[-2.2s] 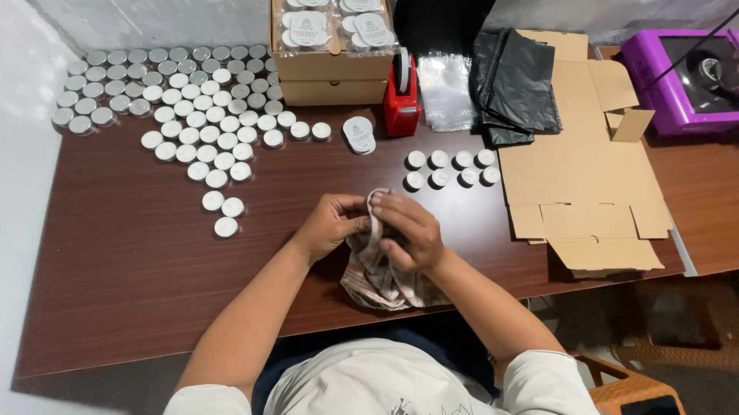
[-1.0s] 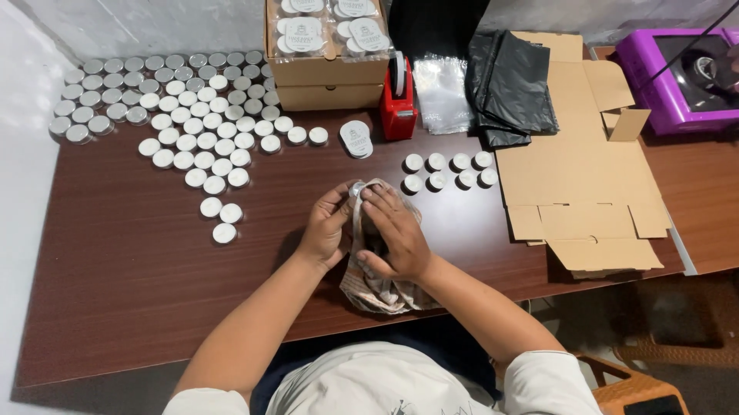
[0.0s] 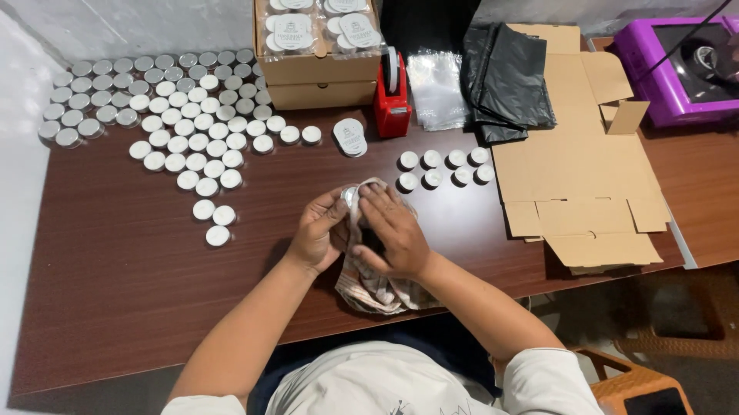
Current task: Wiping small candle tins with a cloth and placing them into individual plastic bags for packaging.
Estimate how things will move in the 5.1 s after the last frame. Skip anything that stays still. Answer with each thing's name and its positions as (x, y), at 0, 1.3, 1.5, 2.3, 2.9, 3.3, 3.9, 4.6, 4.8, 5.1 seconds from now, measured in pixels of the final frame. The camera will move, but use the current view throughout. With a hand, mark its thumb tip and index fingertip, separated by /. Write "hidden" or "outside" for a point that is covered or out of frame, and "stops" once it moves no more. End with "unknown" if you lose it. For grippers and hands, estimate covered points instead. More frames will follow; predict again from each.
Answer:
right hand: (351, 249)/(358, 198) (349, 255)/(352, 203) (347, 248)/(357, 186) (355, 246)/(360, 192) (354, 251)/(354, 204) (358, 234)/(361, 192) (360, 231)/(361, 191) (348, 247)/(352, 201) (353, 239)/(356, 192) (353, 241)/(357, 188)

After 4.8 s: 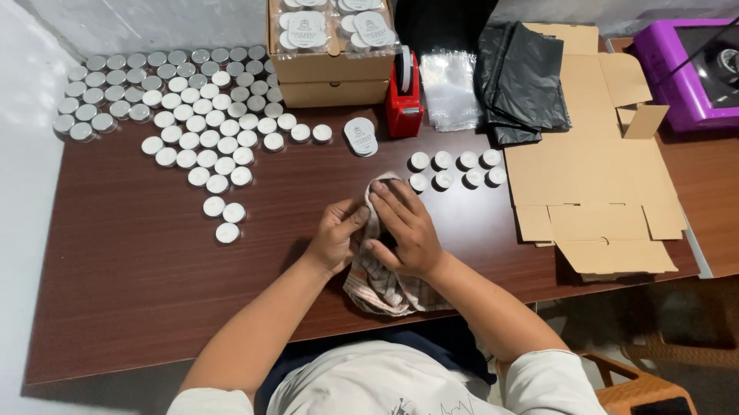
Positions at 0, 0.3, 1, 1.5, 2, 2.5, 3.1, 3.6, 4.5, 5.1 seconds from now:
small round candle tin: (366, 211) (364, 206) (346, 195) (372, 204) (383, 216) (385, 216) (386, 216) (379, 201) (374, 200) (371, 202)
left hand: (368, 210)/(377, 203) (366, 204)/(375, 194) (331, 191)/(348, 183) (372, 213)/(375, 192) (387, 225)/(385, 203) (387, 222)/(387, 201) (393, 227)/(390, 199) (379, 207)/(380, 187) (366, 201)/(370, 192) (369, 205)/(372, 189)
right hand: (363, 241)/(368, 194) (363, 244)/(369, 190) (387, 220)/(381, 210) (411, 208)/(418, 212) (397, 213)/(389, 210) (398, 207)/(392, 204) (399, 211)/(392, 204) (396, 206)/(390, 194) (388, 208)/(379, 202) (386, 215)/(381, 193)

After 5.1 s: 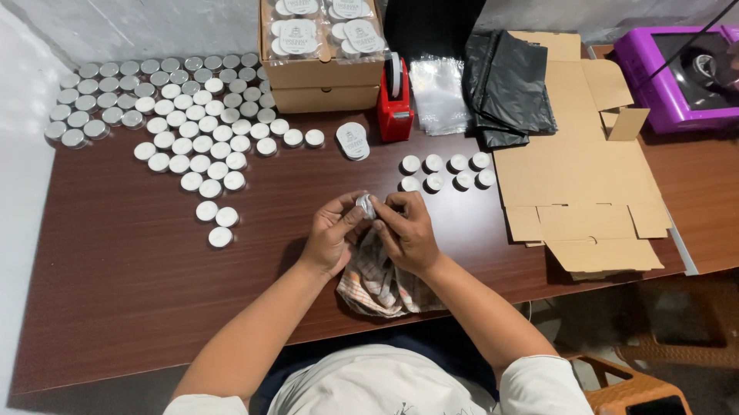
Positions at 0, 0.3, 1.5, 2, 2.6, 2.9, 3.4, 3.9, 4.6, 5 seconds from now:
right hand: (379, 217)/(373, 196) (364, 243)/(368, 201) (357, 245)/(365, 189) (359, 253)/(364, 198) (360, 248)/(367, 192) (360, 247)/(367, 192) (361, 246)/(366, 193) (363, 250)/(370, 194) (360, 259)/(364, 205) (356, 261)/(363, 203)

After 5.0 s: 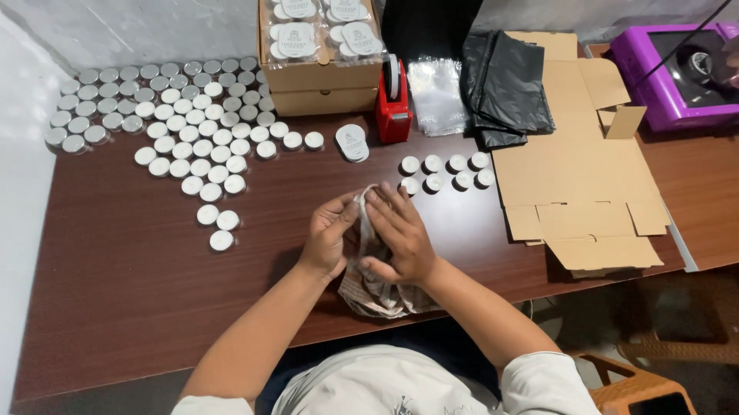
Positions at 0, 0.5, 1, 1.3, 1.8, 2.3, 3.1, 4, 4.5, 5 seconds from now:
checkered cloth: (380, 284) (380, 284) (382, 277) (384, 269) (381, 275) (382, 273) (381, 280) stops
small round candle tin: (358, 204) (356, 203) (356, 201) (358, 201) (373, 214) (371, 215) (355, 204) (349, 207) hidden hidden
left hand: (357, 198)/(367, 192) (357, 201)/(364, 190) (347, 197)/(356, 190) (346, 200)/(358, 187) (378, 216)/(381, 199) (376, 218)/(377, 198) (353, 204)/(356, 189) (351, 199)/(363, 194) (350, 199)/(364, 201) (341, 200)/(363, 212)
right hand: (357, 263)/(363, 205) (359, 261)/(362, 205) (370, 226)/(365, 195) (401, 211)/(407, 183) (386, 215)/(373, 203) (389, 216)/(374, 209) (364, 236)/(363, 204) (355, 257)/(351, 217) (365, 246)/(361, 208) (350, 265)/(346, 220)

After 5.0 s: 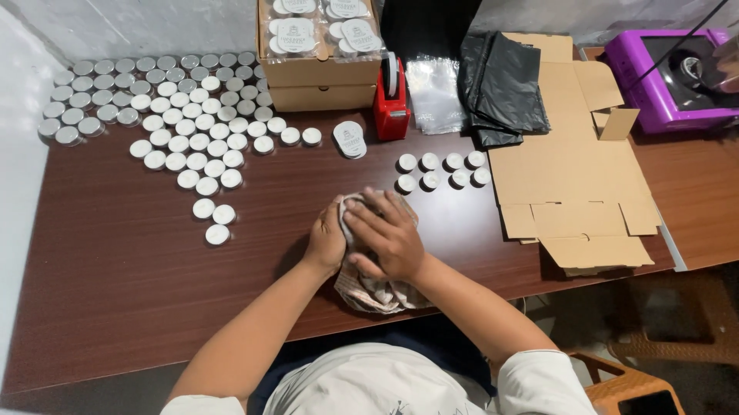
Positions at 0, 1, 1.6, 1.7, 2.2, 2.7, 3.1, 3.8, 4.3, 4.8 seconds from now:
left hand: (338, 195)/(359, 208) (357, 204)/(354, 184) (358, 204)/(354, 184) (356, 199)/(355, 181) (339, 192)/(368, 200) (342, 191)/(360, 213) (349, 194)/(358, 183) (357, 198)/(362, 175) (344, 190)/(356, 176) (348, 193)/(362, 182)
right hand: (347, 259)/(343, 215) (358, 235)/(361, 185) (359, 239)/(363, 188) (355, 249)/(358, 194) (345, 271)/(337, 224) (345, 267)/(342, 217) (352, 256)/(355, 199) (359, 236)/(367, 183) (351, 255)/(354, 204) (346, 264)/(347, 211)

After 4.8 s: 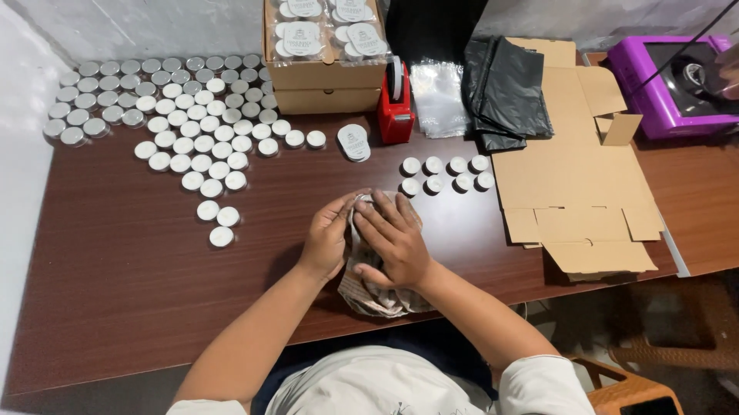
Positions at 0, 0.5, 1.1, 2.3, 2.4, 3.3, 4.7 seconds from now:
checkered cloth: (379, 282) (378, 282) (379, 284) (380, 280) (377, 278) (390, 277) (383, 268)
small round candle tin: (352, 206) (359, 204) hidden (356, 195) (355, 196) (395, 214) (486, 198)
left hand: (352, 198)/(366, 187) (357, 201)/(368, 187) (363, 204)/(373, 194) (351, 200)/(361, 186) (350, 197)/(358, 183) (385, 220)/(386, 201) (260, 196)/(251, 185)
right hand: (350, 269)/(352, 215) (355, 253)/(362, 199) (349, 267)/(354, 211) (350, 268)/(350, 218) (359, 247)/(363, 199) (385, 228)/(387, 202) (376, 242)/(373, 231)

